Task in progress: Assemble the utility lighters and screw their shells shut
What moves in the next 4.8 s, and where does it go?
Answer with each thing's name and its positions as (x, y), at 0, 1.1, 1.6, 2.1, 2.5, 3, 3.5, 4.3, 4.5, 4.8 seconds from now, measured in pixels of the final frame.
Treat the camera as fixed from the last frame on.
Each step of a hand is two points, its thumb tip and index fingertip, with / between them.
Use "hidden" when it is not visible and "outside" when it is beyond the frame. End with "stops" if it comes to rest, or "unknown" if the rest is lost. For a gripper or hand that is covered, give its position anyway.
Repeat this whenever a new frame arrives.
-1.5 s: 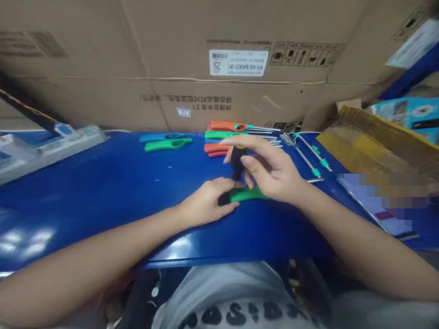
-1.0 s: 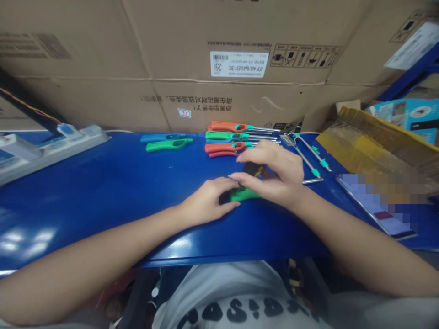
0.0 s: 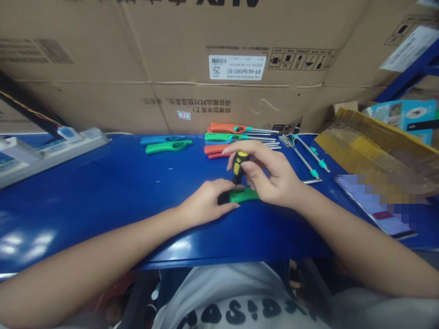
assembled green utility lighter: (250, 195) (253, 194) (249, 194) (251, 195) (253, 193) (247, 196) (241, 197) (232, 161) (234, 128) (239, 133)
black and yellow screwdriver: (239, 166) (241, 166) (245, 170) (239, 164) (241, 161) (241, 172) (236, 172) (319, 125) (311, 131) (292, 143)
left hand: (238, 206)/(243, 191) (239, 206)/(246, 190) (239, 206)/(242, 194) (239, 206)/(245, 191) (239, 206)/(245, 190) (238, 205)/(241, 194) (239, 204)/(242, 191) (210, 169)/(211, 165) (210, 136)/(206, 139) (220, 136)/(219, 138)
right hand: (242, 165)/(224, 154) (240, 165)/(226, 150) (235, 176)/(226, 159) (246, 160)/(222, 145) (248, 156)/(228, 141) (233, 176)/(223, 168) (233, 175)/(221, 169) (310, 129)/(303, 127) (301, 134)/(295, 134) (288, 147)/(283, 145)

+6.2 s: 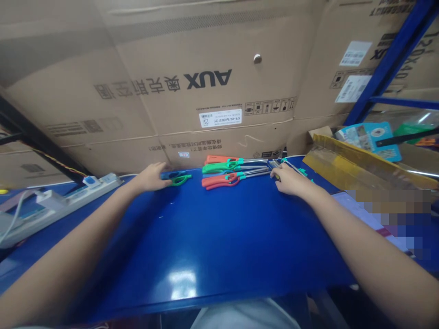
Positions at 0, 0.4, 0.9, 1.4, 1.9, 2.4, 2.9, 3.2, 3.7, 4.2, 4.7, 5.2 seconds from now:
green lighter shell half: (174, 180) (172, 181) (210, 200) (232, 219) (232, 219) (231, 208) (235, 232) (239, 230) (235, 222) (226, 218) stops
green lighter shell half: (174, 182) (172, 184) (210, 203) (232, 222) (232, 222) (231, 216) (227, 209) (231, 207) (231, 206) (224, 202) stops
metal nozzle tube with teal tip: (295, 185) (295, 185) (295, 185) (295, 185) (295, 185) (295, 185) (295, 185) (298, 186) (302, 189) (288, 179) (243, 195) (242, 206)
left hand: (173, 181)/(172, 171) (172, 190)/(170, 181) (202, 208)/(204, 200) (226, 229)/(229, 217) (226, 228)/(228, 218) (225, 222)/(226, 203) (223, 215)/(222, 198) (227, 224)/(230, 211) (216, 223)/(223, 215) (205, 219)/(212, 212) (218, 212)/(217, 207) (217, 210)/(217, 201)
right hand: (278, 182)/(270, 178) (269, 173)/(265, 171) (240, 206)/(235, 196) (246, 231)/(243, 215) (248, 227)/(247, 217) (245, 213)/(241, 207) (242, 231)/(251, 226) (253, 186)/(258, 189) (289, 181)/(290, 178) (280, 167)/(280, 168) (243, 199)/(239, 198) (246, 208)/(244, 207)

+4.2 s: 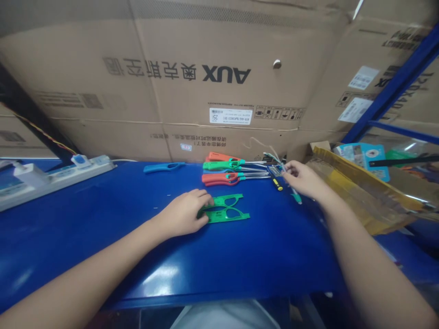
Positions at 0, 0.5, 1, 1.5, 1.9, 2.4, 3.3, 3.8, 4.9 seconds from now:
metal nozzle tube with teal tip: (289, 186) (247, 195) (245, 205) (248, 210) (247, 212) (247, 214) stops
left hand: (203, 215)/(211, 209) (219, 209)/(218, 204) (219, 206)/(221, 198) (220, 209)/(223, 208) (220, 213)/(223, 211) (218, 213)/(224, 210) (220, 215)/(225, 213) (219, 216)/(224, 212) (215, 218)/(215, 218)
right hand: (282, 173)/(282, 174) (245, 199)/(240, 197) (247, 208)/(244, 208) (249, 212)/(248, 213) (249, 213)/(246, 216) (250, 213)/(247, 218) (240, 221)/(241, 219) (243, 218)/(243, 217) (241, 221)/(242, 223)

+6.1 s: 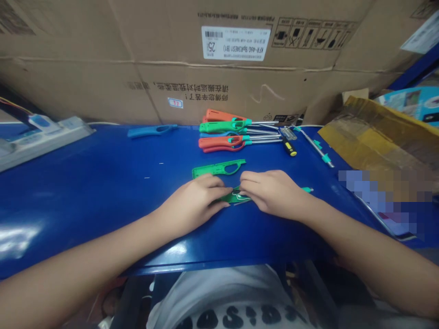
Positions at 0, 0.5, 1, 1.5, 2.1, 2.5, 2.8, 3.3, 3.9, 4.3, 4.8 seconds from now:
metal nozzle tube with teal tip: (274, 192) (276, 191) (275, 190) (263, 197) (263, 194) (261, 193) (261, 190) (277, 186) stops
metal nozzle tube with teal tip: (316, 149) (316, 149) (316, 149) (316, 149) (316, 149) (316, 149) (316, 149) (316, 149) (323, 138) (307, 145) (307, 145)
small teal trigger: (317, 143) (317, 143) (317, 143) (317, 143) (317, 143) (317, 143) (317, 143) (318, 142) (319, 141) (319, 140) (270, 164)
left hand: (228, 203)/(235, 193) (225, 202)/(235, 197) (224, 202)/(231, 198) (221, 202)/(238, 198) (216, 203)/(235, 201) (218, 202)/(235, 201) (218, 201)/(234, 200) (219, 198)/(232, 195) (216, 198)/(230, 194) (218, 200)/(230, 194) (221, 197)/(228, 187)
right hand: (245, 190)/(245, 193) (243, 191)/(246, 194) (240, 191)/(245, 195) (253, 206)/(252, 204) (250, 204)/(252, 204) (248, 200)/(248, 198) (248, 194)/(247, 193) (319, 144)/(317, 134) (309, 146)/(316, 142) (308, 139)/(311, 137) (268, 173)/(268, 158)

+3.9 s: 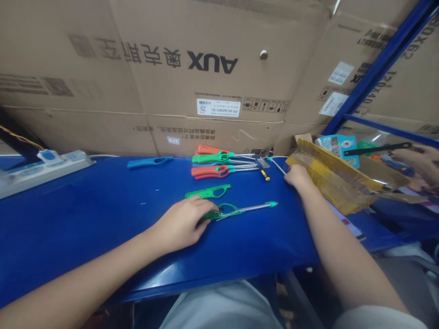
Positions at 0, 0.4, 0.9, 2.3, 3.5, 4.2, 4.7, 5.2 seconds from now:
metal nozzle tube with teal tip: (257, 207) (257, 207) (255, 207) hidden (252, 204) (245, 206) stops
metal nozzle tube with teal tip: (280, 168) (270, 174) stops
small teal trigger: (285, 169) (286, 168) (249, 187) (223, 208) (219, 210) stops
left hand: (207, 218)/(218, 214) (209, 219)/(219, 213) (211, 217)/(217, 208) (211, 218)/(216, 211) (211, 221)/(216, 212) (219, 214)/(218, 210) (217, 214)/(216, 214) (216, 212)/(217, 208)
right hand: (280, 172)/(285, 169) (278, 168)/(281, 165) (249, 195)/(248, 183) (232, 209)/(231, 212) (229, 214)/(230, 216) (226, 216)/(222, 213) (229, 217)/(225, 206) (230, 217)/(224, 205)

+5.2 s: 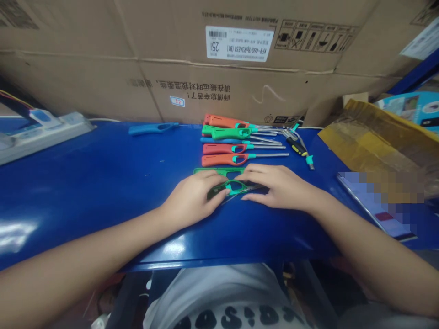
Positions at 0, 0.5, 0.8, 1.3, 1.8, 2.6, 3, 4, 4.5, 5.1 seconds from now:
green lighter shell half: (226, 190) (226, 191) (225, 194) (224, 197) (221, 206) (232, 195) (233, 194) (230, 194) (229, 194) (224, 196)
metal nozzle tube with teal tip: (261, 188) (259, 186) (260, 188) (261, 191) (261, 194) (266, 195) (265, 191) (280, 193) (280, 192) (299, 191)
small teal trigger: (232, 190) (231, 189) (231, 192) (234, 193) (234, 199) (237, 192) (236, 191) (237, 192) (236, 191) hidden
clear lighter fuel tank: (291, 135) (291, 135) (291, 135) (291, 135) (291, 135) (291, 135) (291, 135) (291, 135) (297, 128) (221, 172)
left hand: (227, 191)/(228, 185) (223, 191)/(224, 189) (226, 192)/(224, 193) (223, 192)/(226, 192) (222, 201)/(225, 198) (222, 200)/(230, 192) (222, 200)/(228, 193) (222, 199)/(229, 189) (223, 197)/(228, 186) (229, 179)/(234, 176)
right hand: (244, 197)/(236, 183) (250, 188)/(255, 189) (253, 193)/(256, 194) (255, 195)/(259, 194) (255, 198)/(260, 197) (257, 197)/(266, 197) (255, 194)/(263, 191) (311, 146)/(306, 142) (290, 125)/(294, 125) (228, 184)/(226, 181)

